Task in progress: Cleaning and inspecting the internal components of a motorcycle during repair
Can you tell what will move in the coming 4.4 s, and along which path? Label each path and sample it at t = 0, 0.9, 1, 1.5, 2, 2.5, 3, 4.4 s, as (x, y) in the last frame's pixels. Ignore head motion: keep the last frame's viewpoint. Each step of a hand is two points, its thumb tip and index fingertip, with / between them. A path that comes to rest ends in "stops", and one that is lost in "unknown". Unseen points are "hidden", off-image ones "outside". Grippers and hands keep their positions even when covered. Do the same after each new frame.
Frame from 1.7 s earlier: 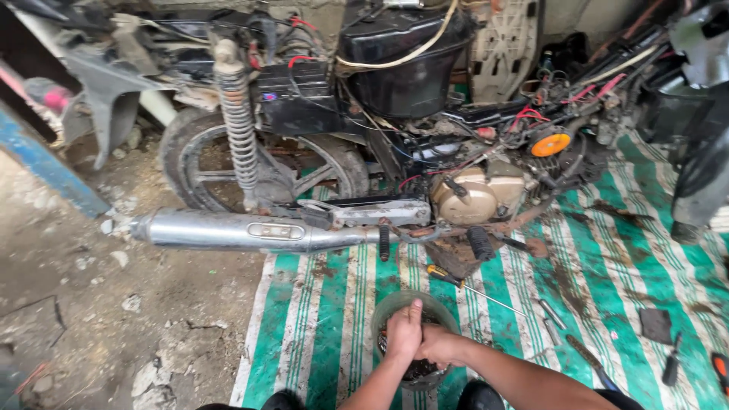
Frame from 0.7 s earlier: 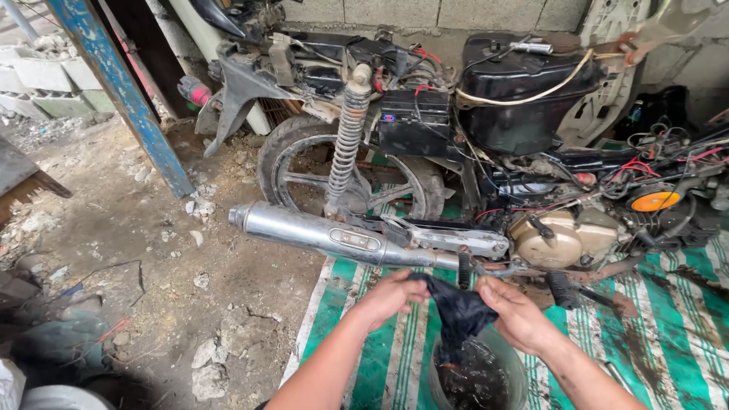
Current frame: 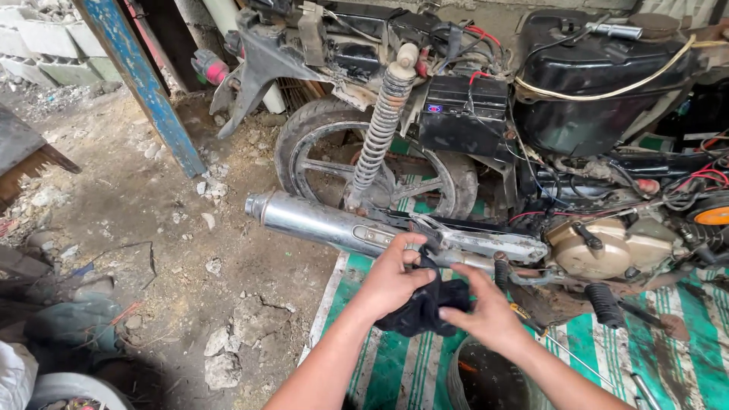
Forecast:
dark cleaning rag: (424, 305) (429, 214) (439, 143) (396, 79) (400, 109) (382, 107) (398, 160) (385, 160)
left hand: (432, 274)/(427, 244) (382, 269)/(375, 256) (382, 273)/(379, 261) (391, 288)/(398, 269) (381, 304)/(394, 295) (385, 303)/(405, 289) (406, 309)/(410, 297) (371, 275)/(377, 274)
right hand: (445, 311)/(449, 267) (435, 225)/(442, 185) (413, 181)/(423, 140) (367, 122)/(376, 83) (388, 147)/(374, 114) (360, 151)/(367, 101) (383, 192)/(379, 153) (369, 165)/(386, 152)

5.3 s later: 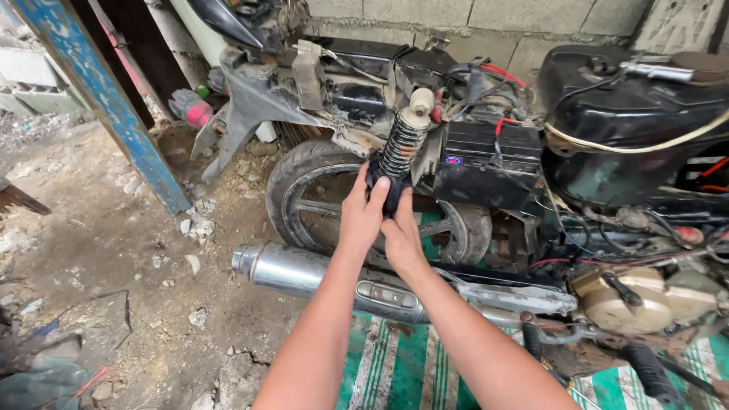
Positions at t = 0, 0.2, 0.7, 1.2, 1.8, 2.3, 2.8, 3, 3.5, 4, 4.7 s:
dark cleaning rag: (390, 188) (386, 180) (383, 207) (388, 185) (375, 203) (379, 191) (373, 209) (379, 208) (381, 202) (381, 206) (381, 209)
left hand: (385, 178)/(370, 161) (391, 180)/(380, 156) (390, 230)/(386, 201) (380, 197)/(372, 169) (356, 216)/(357, 190) (353, 191)/(355, 183) (345, 193)/(354, 185) (348, 195)/(355, 188) (354, 203)/(357, 184) (350, 200)/(353, 193) (347, 197)/(351, 192)
right hand: (380, 212)/(404, 176) (394, 185)/(388, 176) (391, 223)/(399, 201) (372, 181)/(379, 174) (361, 213)/(397, 186) (370, 205)/(376, 178) (359, 219)/(370, 194) (368, 222)/(374, 194) (362, 213)/(379, 186) (362, 199)/(390, 195) (371, 196)/(391, 191)

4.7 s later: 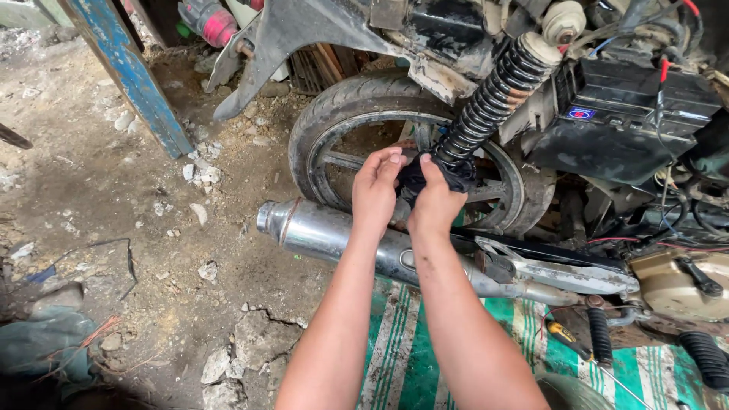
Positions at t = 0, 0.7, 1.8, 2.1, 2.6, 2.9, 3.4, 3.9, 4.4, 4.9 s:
dark cleaning rag: (433, 174) (428, 168) (419, 187) (433, 177) (423, 152) (423, 161) (434, 171) (436, 167) (388, 194) (421, 192)
left hand: (397, 158)/(401, 151) (395, 161)/(395, 155) (391, 182)/(390, 177) (403, 181)/(400, 170) (412, 167)/(409, 156) (412, 175)/(397, 162) (438, 179)/(428, 147) (452, 170)/(436, 149) (365, 180)/(363, 203) (437, 191)/(412, 163)
right hand: (420, 158)/(441, 153) (411, 165)/(437, 145) (417, 220)/(419, 177) (419, 195)/(473, 159) (426, 157)/(456, 116) (427, 160)/(482, 140) (467, 265)/(459, 210) (584, 397)/(554, 360) outside/(584, 403) outside

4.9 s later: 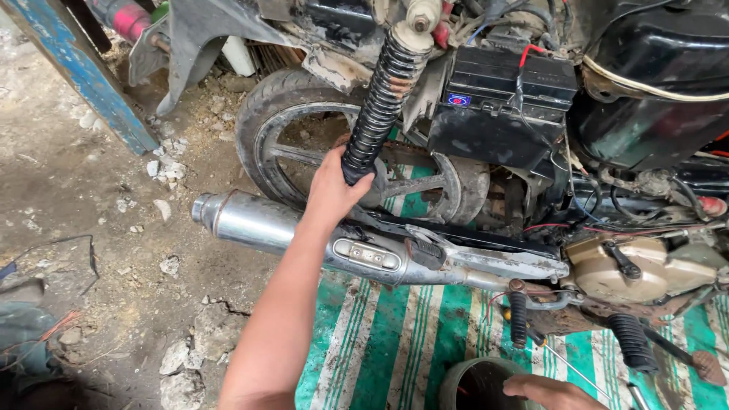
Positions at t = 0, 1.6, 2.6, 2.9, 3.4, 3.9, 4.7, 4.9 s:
dark cleaning rag: (355, 177) (349, 175) (344, 175) (287, 188) (350, 288) (392, 204) (363, 190) (386, 199)
left hand: (370, 175)/(347, 148) (374, 181)/(364, 166) (351, 189)/(328, 169) (271, 181)/(267, 172) (355, 280)/(340, 267) (327, 264)/(305, 243) (351, 271)/(331, 257) (350, 266)/(332, 243)
right hand: outside/(502, 385) outside outside outside (395, 296)/(353, 301) (385, 208)/(407, 189) (342, 195)/(362, 188) (350, 202)/(362, 200)

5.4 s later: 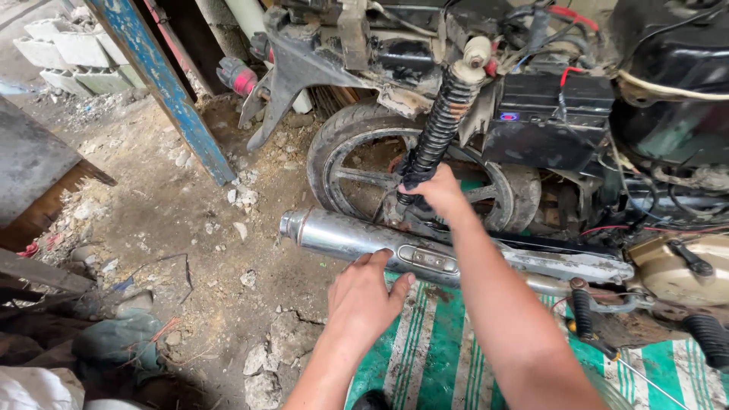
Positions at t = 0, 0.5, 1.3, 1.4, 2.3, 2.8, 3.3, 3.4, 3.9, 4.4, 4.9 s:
dark cleaning rag: (418, 194) (406, 145) (413, 189) (396, 229) (480, 121) (451, 141) (439, 100) (439, 103) (458, 105) (453, 86) (340, 35)
left hand: (408, 276)/(388, 253) (392, 273)/(384, 250) (379, 262)/(381, 228) (384, 265)/(372, 220) (392, 260)/(387, 241) (400, 269)/(394, 253) (407, 274)/(399, 254) (414, 277)/(407, 253) (432, 275)/(424, 250) (425, 282)/(418, 261) (421, 275)/(409, 258)
right hand: (397, 190)/(404, 174) (376, 155)/(453, 127) (416, 194)/(457, 140) (409, 229)/(441, 175) (452, 136)/(489, 98) (435, 167)/(441, 122) (446, 105)/(504, 36) (450, 110)/(487, 45) (465, 125)/(449, 83) (436, 120)/(432, 88) (338, 66)/(348, 7)

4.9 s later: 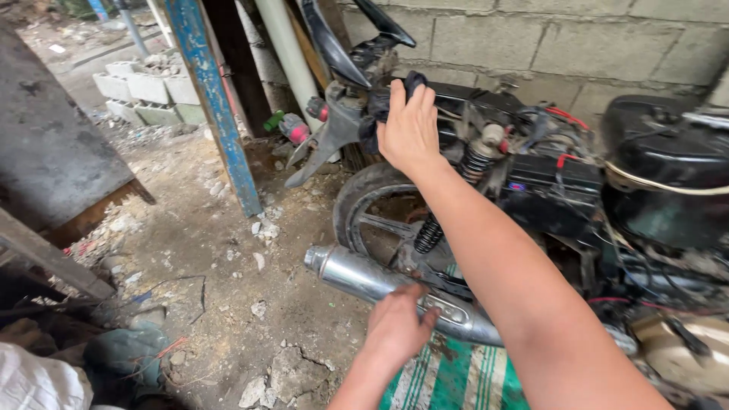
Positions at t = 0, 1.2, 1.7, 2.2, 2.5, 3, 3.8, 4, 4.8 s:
dark cleaning rag: (390, 105) (402, 101) (429, 161) (421, 159) (433, 162) (433, 163) (429, 175) (431, 191) (413, 261)
left hand: (438, 311)/(428, 296) (437, 327)/(424, 305) (441, 330)/(429, 305) (447, 336)/(432, 321) (427, 347)/(415, 320) (452, 352)/(439, 328) (384, 72)/(384, 53) (387, 76)/(375, 52) (384, 69)/(383, 49)
right hand: (384, 127)/(399, 86) (410, 112)/(402, 96) (418, 181)/(417, 152) (400, 181)/(406, 146) (416, 188)/(424, 156) (420, 186)/(422, 156) (399, 222)/(419, 171) (403, 234)/(424, 183) (431, 261)/(452, 264)

